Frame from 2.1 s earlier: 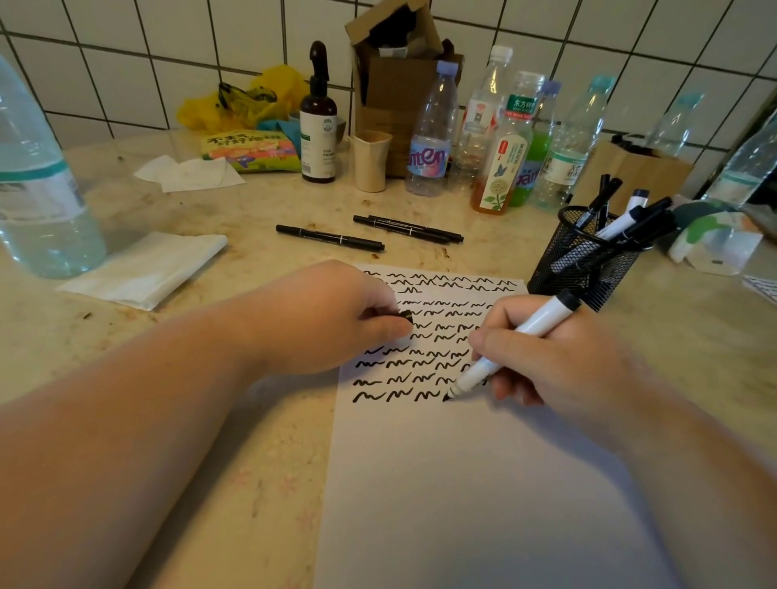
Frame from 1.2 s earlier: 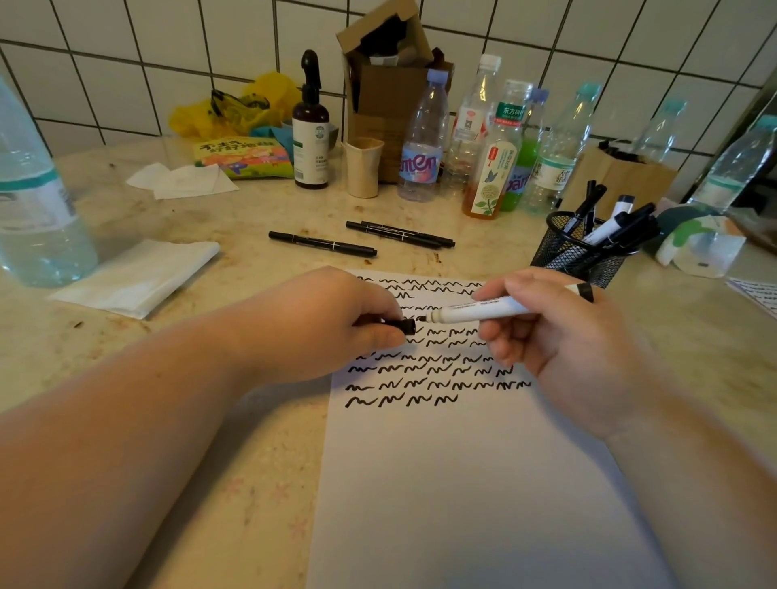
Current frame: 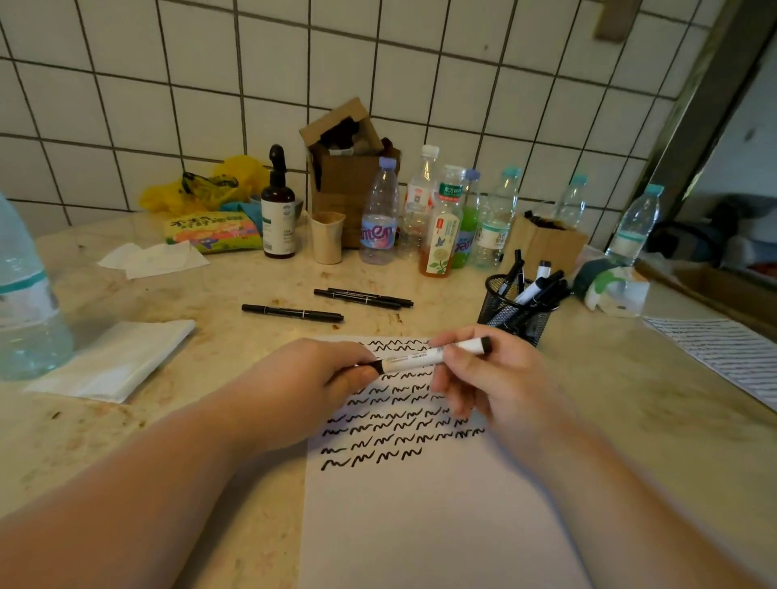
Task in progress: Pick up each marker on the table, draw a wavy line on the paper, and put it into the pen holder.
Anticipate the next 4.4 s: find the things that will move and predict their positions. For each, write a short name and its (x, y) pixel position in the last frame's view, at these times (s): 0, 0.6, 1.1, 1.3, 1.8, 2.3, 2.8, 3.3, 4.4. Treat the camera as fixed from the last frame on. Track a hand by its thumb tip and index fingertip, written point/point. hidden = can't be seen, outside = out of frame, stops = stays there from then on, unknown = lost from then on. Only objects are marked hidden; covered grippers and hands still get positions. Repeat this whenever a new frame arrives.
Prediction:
white marker with black cap: (425, 357) (534, 280) (516, 283) (509, 284) stops
black marker: (371, 298) (371, 298) (371, 298) (371, 298) (371, 298) (371, 313) (402, 290) (461, 378) (499, 396)
left hand: (378, 368)/(389, 372) (375, 372)/(381, 370) (377, 379)/(383, 379) (375, 375)/(383, 375) (379, 377)/(383, 380) (381, 375)/(385, 377) (378, 374)/(382, 375) (412, 400)/(413, 385) (373, 394)/(364, 407)
right hand: (443, 350)/(432, 348) (547, 261)/(541, 262) (490, 272)/(486, 277) (417, 306)/(410, 305) (383, 292)/(378, 293) (373, 315)/(378, 314) (383, 295)/(397, 304) (437, 383)/(420, 385) (462, 395)/(462, 416)

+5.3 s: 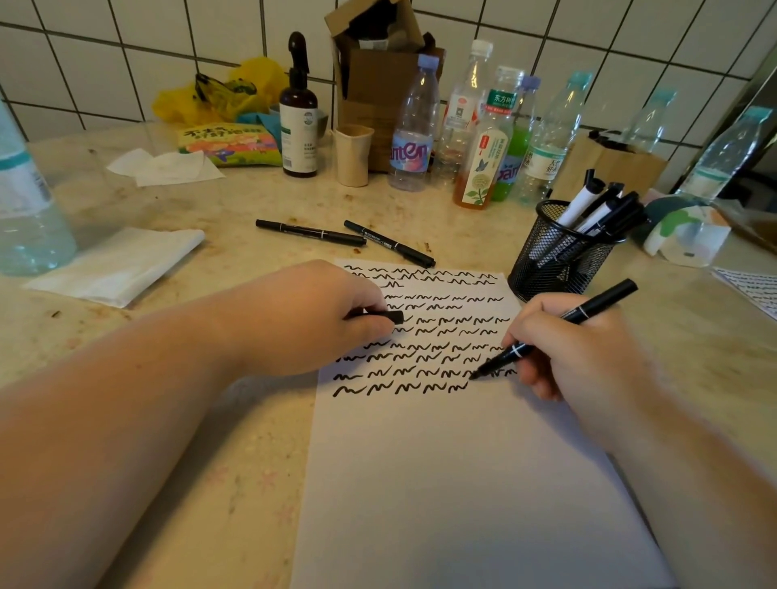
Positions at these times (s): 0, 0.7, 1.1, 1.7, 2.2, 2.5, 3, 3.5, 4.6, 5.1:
black marker: (554, 329) (512, 307) (478, 318) (482, 315) (673, 180) (616, 195) (576, 214) hidden hidden hidden
black marker: (311, 232) (311, 232) (311, 232) (311, 232) (311, 232) (311, 232) (311, 232) (311, 232) (503, 256) (505, 305)
left hand: (396, 321)/(390, 331) (408, 316)/(418, 317) (407, 308)/(410, 321) (411, 304)/(416, 317) (394, 300)/(400, 312) (394, 302)/(397, 316) (402, 312)/(405, 321) (405, 316)/(401, 326) (400, 316)/(396, 327) (442, 324)/(425, 344)
right hand: (515, 328)/(508, 347) (517, 295)/(493, 292) (486, 325)/(471, 315) (480, 309)/(475, 306) (699, 170)/(678, 155) (636, 162)/(621, 162) (583, 171)/(583, 171) (385, 225)/(375, 221) (467, 295)/(454, 301) (471, 289)/(455, 308)

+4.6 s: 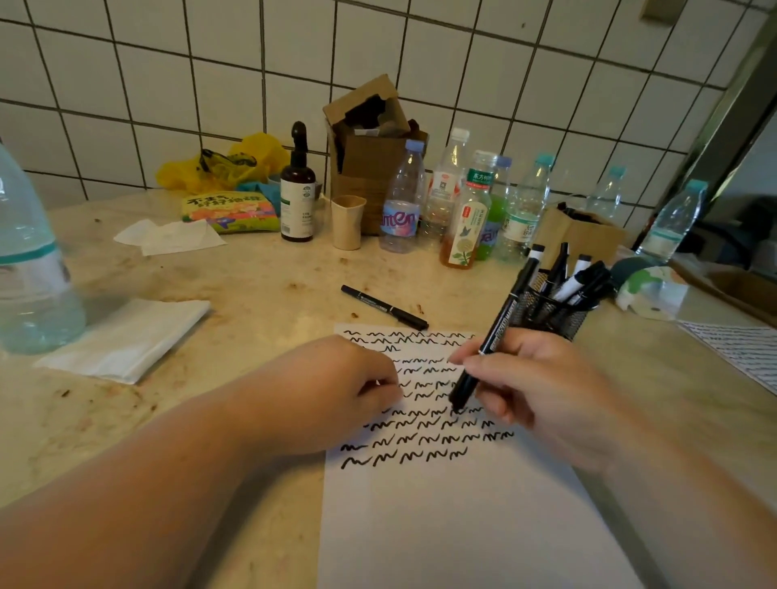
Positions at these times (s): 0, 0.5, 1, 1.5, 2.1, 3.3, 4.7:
black marker: (495, 333) (502, 381) (542, 393) (532, 398) (553, 379) (472, 386) hidden
left hand: (402, 385)/(398, 395) (443, 395)/(428, 415) (400, 378)/(383, 395) (398, 388)/(377, 404) (405, 389)/(403, 392) (411, 376)/(400, 385) (419, 385)/(420, 378)
right hand: (464, 365)/(453, 372) (469, 364)/(456, 383) (510, 376)/(509, 409) (498, 381)/(500, 413) (525, 364)/(515, 386) (466, 386)/(463, 385) (537, 235)/(533, 227)

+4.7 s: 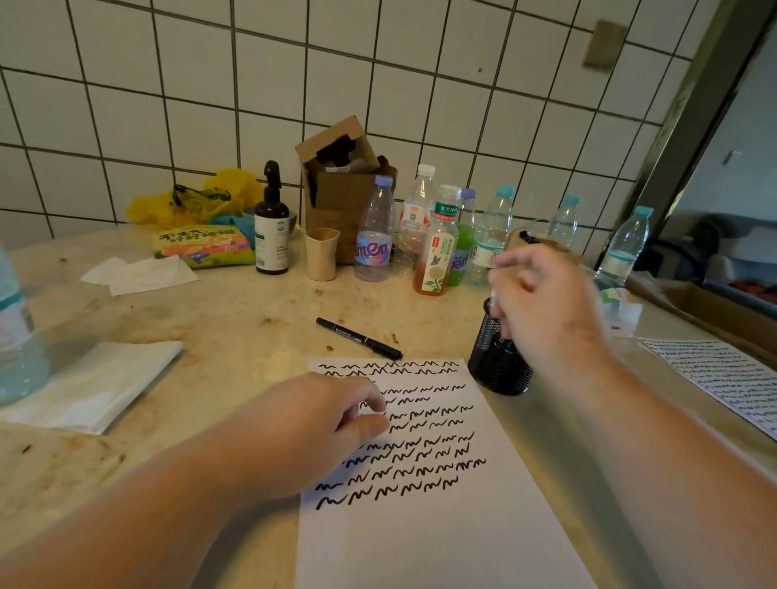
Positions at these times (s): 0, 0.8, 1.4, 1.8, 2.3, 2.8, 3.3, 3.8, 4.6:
black marker: (359, 339) (370, 325) (469, 395) (463, 424) (524, 392) (531, 430) (533, 426) (541, 417) (462, 438)
left hand: (390, 418)/(391, 410) (384, 412)/(385, 412) (407, 432)/(397, 430) (407, 440)/(393, 453) (373, 418)/(356, 431) (374, 430)/(350, 438) (374, 431)/(352, 438) (385, 437)/(381, 430) (398, 443)/(396, 436)
right hand: (494, 270)/(490, 262) (381, 350)/(385, 340) (447, 406)/(429, 401) (438, 402)/(424, 427) (474, 391)/(473, 410) (491, 427)/(494, 451) (494, 428)/(498, 454) (494, 405)/(498, 434) (482, 450)/(455, 429)

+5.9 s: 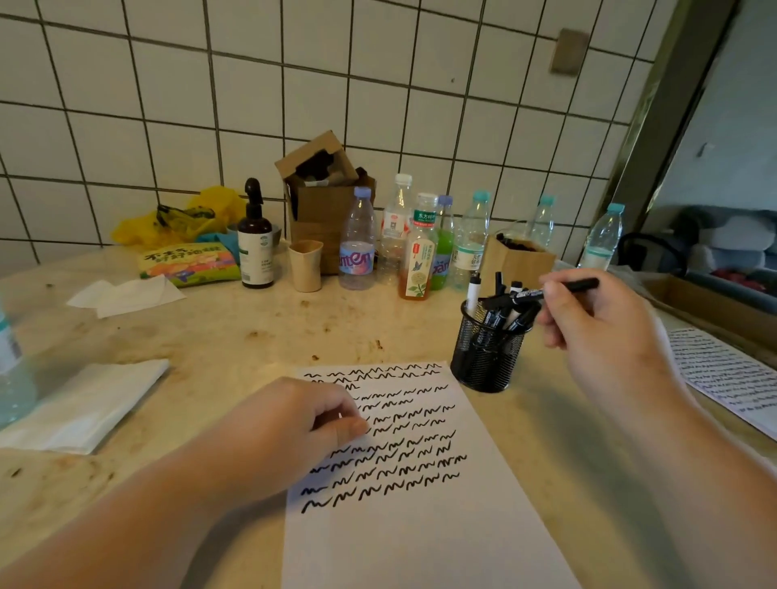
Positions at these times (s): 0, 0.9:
black marker: (540, 294) (522, 318)
right hand: (552, 281)/(539, 285) (555, 281)/(559, 258)

